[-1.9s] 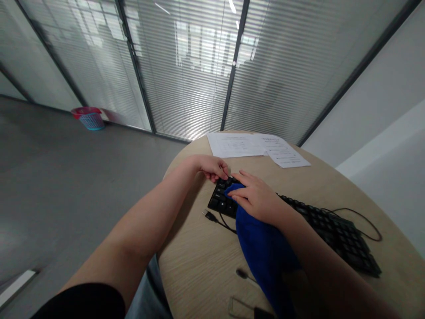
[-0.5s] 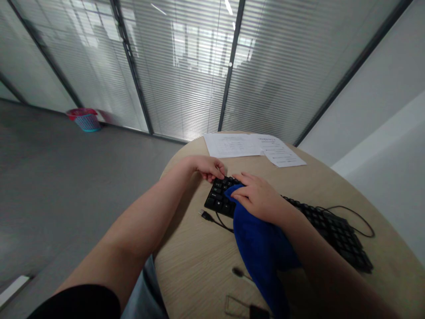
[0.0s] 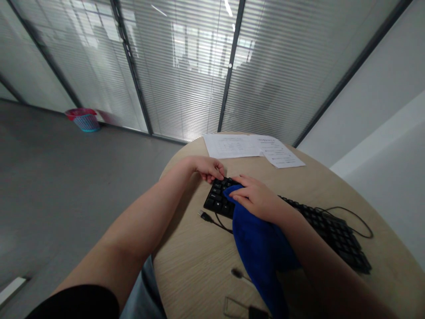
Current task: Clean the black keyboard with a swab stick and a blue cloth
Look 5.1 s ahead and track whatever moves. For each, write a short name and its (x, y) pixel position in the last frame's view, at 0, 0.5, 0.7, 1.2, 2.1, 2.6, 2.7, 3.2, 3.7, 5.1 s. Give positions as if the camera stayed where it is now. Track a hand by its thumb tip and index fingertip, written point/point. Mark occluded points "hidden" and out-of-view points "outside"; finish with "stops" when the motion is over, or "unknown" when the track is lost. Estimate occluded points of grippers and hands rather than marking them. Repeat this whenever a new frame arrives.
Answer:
blue cloth: (260, 245) (270, 247) (268, 247) (266, 247) (266, 249) (266, 250) (266, 250) (265, 250) (266, 251) (273, 249)
right hand: (235, 196)/(230, 198) (248, 198)/(243, 198) (245, 202)/(237, 199) (239, 198)/(235, 201) (238, 200)/(236, 201) (237, 200)/(236, 200) (238, 198)/(237, 201) (238, 195)/(238, 199) (238, 200)/(235, 201) (249, 194)/(246, 199)

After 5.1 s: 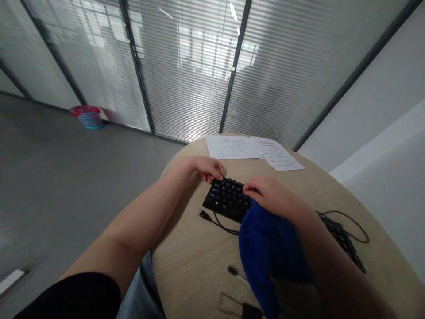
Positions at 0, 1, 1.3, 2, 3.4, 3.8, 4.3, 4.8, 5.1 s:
right hand: (248, 194)/(244, 199) (242, 200)/(241, 205) (242, 199)/(242, 205) (242, 197)/(242, 202) (251, 200)/(249, 206) (250, 199)/(249, 206) (251, 200)/(251, 207) (255, 201)/(254, 206) (268, 210)/(264, 216)

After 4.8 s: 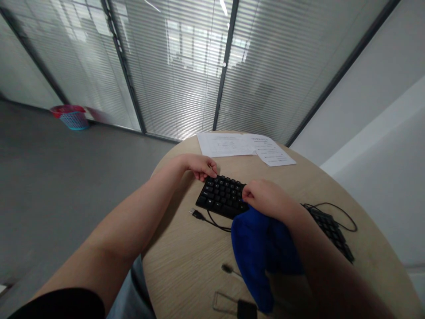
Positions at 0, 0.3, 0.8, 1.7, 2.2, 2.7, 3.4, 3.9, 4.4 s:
blue cloth: (260, 247) (263, 249) (261, 248) (261, 249) (261, 247) (261, 249) (261, 249) (274, 246) (292, 238)
left hand: (217, 178)/(215, 177) (216, 178)/(215, 177) (217, 179)/(215, 177) (216, 178)/(215, 177) (216, 178)/(215, 177) (216, 178)/(215, 177) (216, 178)/(216, 177) (222, 172)/(215, 174) (242, 186)/(244, 181)
right hand: (249, 197)/(248, 202) (262, 206)/(257, 212) (250, 201)/(249, 207) (250, 200)/(250, 206) (249, 200)/(249, 205) (250, 200)/(248, 206) (252, 197)/(251, 202) (315, 211)/(315, 217) unknown

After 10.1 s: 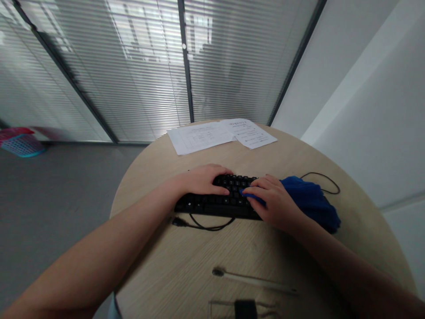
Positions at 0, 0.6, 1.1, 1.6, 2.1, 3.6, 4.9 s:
blue cloth: (305, 199) (303, 199) (304, 199) (312, 197) (308, 197) (308, 195) (314, 192)
right hand: (251, 197)/(244, 195) (252, 197)/(244, 199) (253, 195)/(244, 198) (265, 186)/(254, 186) (256, 199)/(249, 198) (257, 198)/(251, 202) (269, 192)/(262, 189)

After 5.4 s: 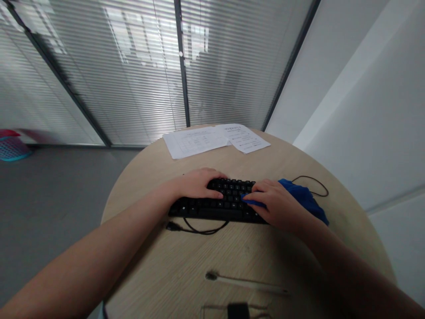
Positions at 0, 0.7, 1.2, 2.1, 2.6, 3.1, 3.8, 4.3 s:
right hand: (251, 204)/(244, 202) (248, 201)/(243, 201) (256, 195)/(250, 194) (260, 202)/(249, 201) (257, 204)/(250, 202) (257, 204)/(250, 204) (259, 202)/(252, 202) (262, 204)/(255, 205)

